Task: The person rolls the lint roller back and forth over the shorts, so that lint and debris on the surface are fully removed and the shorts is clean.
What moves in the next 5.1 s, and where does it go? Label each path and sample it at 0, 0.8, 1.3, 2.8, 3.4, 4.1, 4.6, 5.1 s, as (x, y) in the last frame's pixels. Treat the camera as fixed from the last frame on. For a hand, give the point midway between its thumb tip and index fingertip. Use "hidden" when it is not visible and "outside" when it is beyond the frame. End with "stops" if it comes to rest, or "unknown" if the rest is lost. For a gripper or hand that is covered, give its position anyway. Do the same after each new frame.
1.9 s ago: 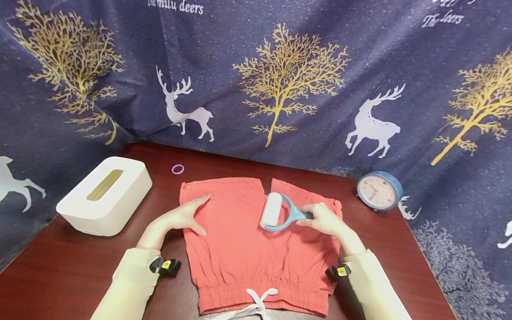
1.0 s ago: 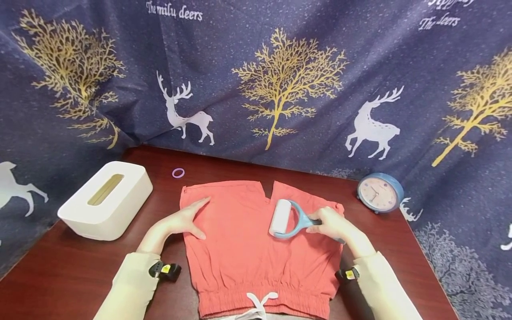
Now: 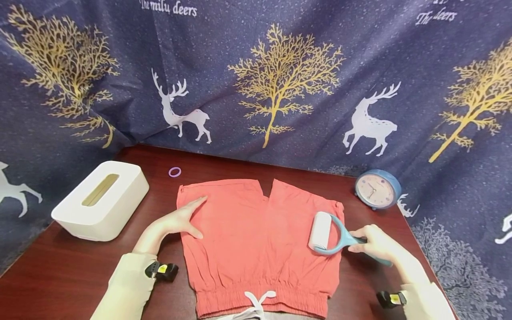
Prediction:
blue lint roller with white roll: (346, 238) (352, 241) (345, 233) (310, 210) (294, 192) (295, 193) (304, 195) (319, 201)
right hand: (346, 246) (353, 247) (347, 240) (313, 218) (296, 197) (297, 197) (306, 199) (320, 205)

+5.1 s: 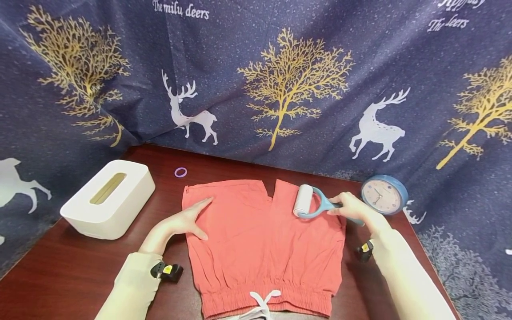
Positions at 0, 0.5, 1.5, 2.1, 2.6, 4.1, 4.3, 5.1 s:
blue lint roller with white roll: (325, 204) (337, 209) (358, 219) (367, 225) (362, 220) (367, 218) (371, 222) (380, 231)
right hand: (326, 209) (338, 215) (359, 226) (368, 230) (363, 226) (369, 226) (371, 230) (383, 237)

